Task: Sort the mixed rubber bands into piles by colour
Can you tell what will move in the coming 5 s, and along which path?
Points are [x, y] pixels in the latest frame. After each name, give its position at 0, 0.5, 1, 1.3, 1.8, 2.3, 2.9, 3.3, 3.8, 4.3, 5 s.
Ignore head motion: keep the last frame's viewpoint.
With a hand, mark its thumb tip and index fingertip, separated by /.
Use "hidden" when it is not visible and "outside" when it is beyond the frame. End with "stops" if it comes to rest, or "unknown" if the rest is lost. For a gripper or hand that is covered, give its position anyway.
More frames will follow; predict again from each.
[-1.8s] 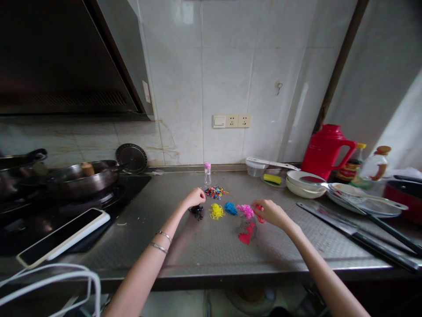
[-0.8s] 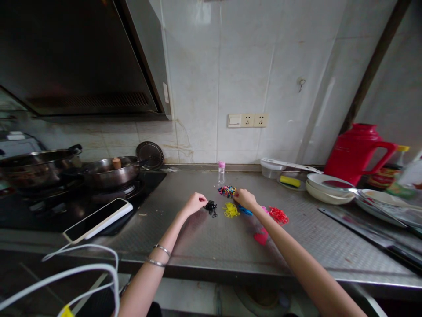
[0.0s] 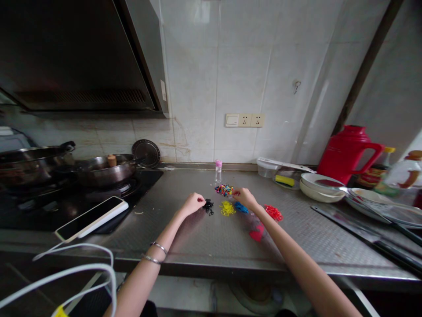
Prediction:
pink rubber band: [233, 193] [234, 192] [226, 193] [228, 194] [225, 197] [225, 196] [253, 206] hidden hidden hidden hidden
left hand: [206, 202]/[206, 204] [206, 202]/[206, 203] [227, 196]/[225, 197] [229, 196]/[227, 198] [227, 197]/[225, 199] [227, 196]/[227, 198] [254, 205]/[253, 205] [236, 194]/[235, 196] [198, 189]/[200, 194] stops
right hand: [235, 196]/[232, 196] [235, 194]/[233, 193] [229, 194]/[227, 192] [230, 193]/[228, 191] [239, 193]/[236, 190] [247, 193]/[244, 190] [258, 186]/[254, 183] [258, 188]/[255, 187] [255, 191]/[252, 190] [268, 209]/[265, 208] [246, 191]/[241, 189]

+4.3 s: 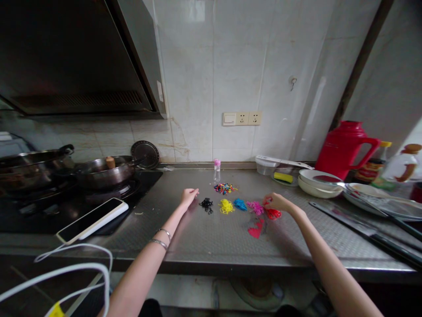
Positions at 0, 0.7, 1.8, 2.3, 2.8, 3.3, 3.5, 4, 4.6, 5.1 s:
yellow rubber band: hidden hidden [224, 193] [237, 185] [238, 186] [237, 187] [238, 187] [237, 189] [224, 196] [222, 196]
left hand: [198, 190]/[199, 194] [198, 191]/[199, 196] [198, 191]/[199, 196] [212, 190]/[212, 191] [228, 194]/[226, 193] [225, 188]/[224, 191] [222, 189]/[221, 190] [215, 185]/[215, 187] [200, 195]/[198, 197] [198, 189]/[198, 193]
right hand: [267, 206]/[264, 206] [245, 189]/[240, 187] [228, 197]/[223, 196] [238, 184]/[236, 186] [239, 186]/[237, 188] [239, 187]/[237, 189] [239, 188]/[237, 190] [239, 189]/[237, 190] [228, 195]/[223, 195] [227, 196]/[221, 195]

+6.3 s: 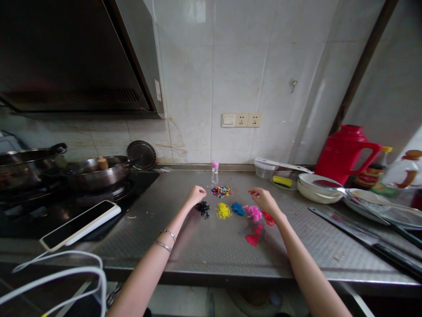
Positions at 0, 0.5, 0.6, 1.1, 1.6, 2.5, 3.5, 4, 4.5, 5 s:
blue rubber band: hidden hidden hidden [213, 193] [239, 200] hidden hidden hidden hidden hidden
red rubber band: hidden hidden hidden hidden hidden hidden hidden [231, 190] [260, 194] hidden
left hand: [206, 194]/[207, 195] [213, 193]/[215, 193] [213, 193]/[215, 193] [212, 193]/[214, 195] [238, 200]/[240, 201] [201, 192]/[203, 190] [195, 189]/[197, 186] stops
right hand: [254, 196]/[249, 193] [254, 196]/[248, 194] [254, 196]/[249, 193] [254, 197]/[249, 194] [255, 196]/[250, 194] [256, 198]/[251, 195] [233, 193]/[230, 191] [234, 192]/[231, 187] [262, 196]/[258, 192] [269, 200]/[264, 196]

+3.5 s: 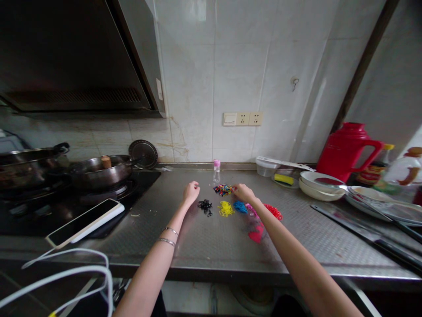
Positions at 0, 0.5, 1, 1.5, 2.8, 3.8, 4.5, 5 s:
red rubber band: hidden [232, 188] [262, 192] hidden hidden hidden hidden hidden
left hand: [198, 188]/[199, 185] [199, 188]/[200, 185] [199, 189]/[201, 186] [199, 189]/[201, 187] [221, 189]/[222, 191] [236, 196]/[236, 198] [214, 189]/[215, 190] [211, 187]/[213, 189]
right hand: [235, 191]/[232, 189] [236, 190]/[232, 186] [264, 194]/[260, 190] [271, 197]/[266, 194] [267, 197]/[262, 194] [267, 198]/[262, 195] [263, 198]/[258, 196] [230, 195]/[223, 194]

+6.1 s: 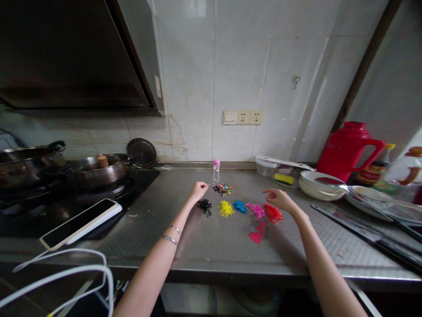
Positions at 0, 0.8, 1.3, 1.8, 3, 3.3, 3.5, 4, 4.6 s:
left hand: [208, 187]/[210, 188] [205, 187]/[207, 188] [204, 187]/[206, 189] [207, 191]/[209, 192] [208, 191]/[210, 193] [208, 191]/[210, 193] [209, 191]/[210, 193] [216, 193]/[218, 193] [224, 195]/[226, 196]
right hand: [269, 199]/[263, 194] [268, 195]/[263, 192] [266, 195]/[262, 193] [241, 194]/[236, 192] [237, 191]/[232, 183] [233, 193]/[225, 187] [231, 197]/[223, 193] [235, 192]/[230, 188] [238, 192]/[232, 189]

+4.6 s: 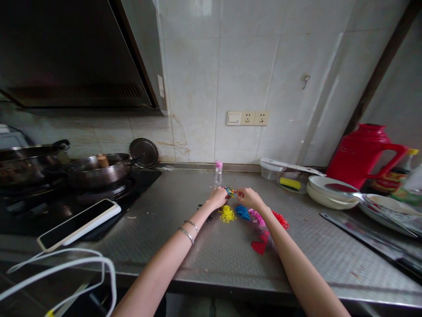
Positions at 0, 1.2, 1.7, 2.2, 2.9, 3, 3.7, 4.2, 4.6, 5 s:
black rubber band: hidden hidden [226, 194] [227, 194] [225, 195] [215, 198] [193, 218] stops
left hand: [226, 199]/[227, 199] [218, 192]/[219, 193] [220, 195]/[221, 195] [222, 197]/[222, 197] [212, 187]/[212, 191] [209, 185]/[210, 189] [209, 188]/[210, 190] [212, 192]/[214, 193] stops
right hand: [240, 196]/[235, 193] [241, 198]/[236, 195] [230, 197]/[227, 189] [229, 196]/[226, 193] [227, 196]/[223, 193] [220, 200]/[214, 196] [239, 194]/[234, 190] [235, 196]/[229, 191] [238, 192]/[233, 186] [234, 193]/[230, 187]

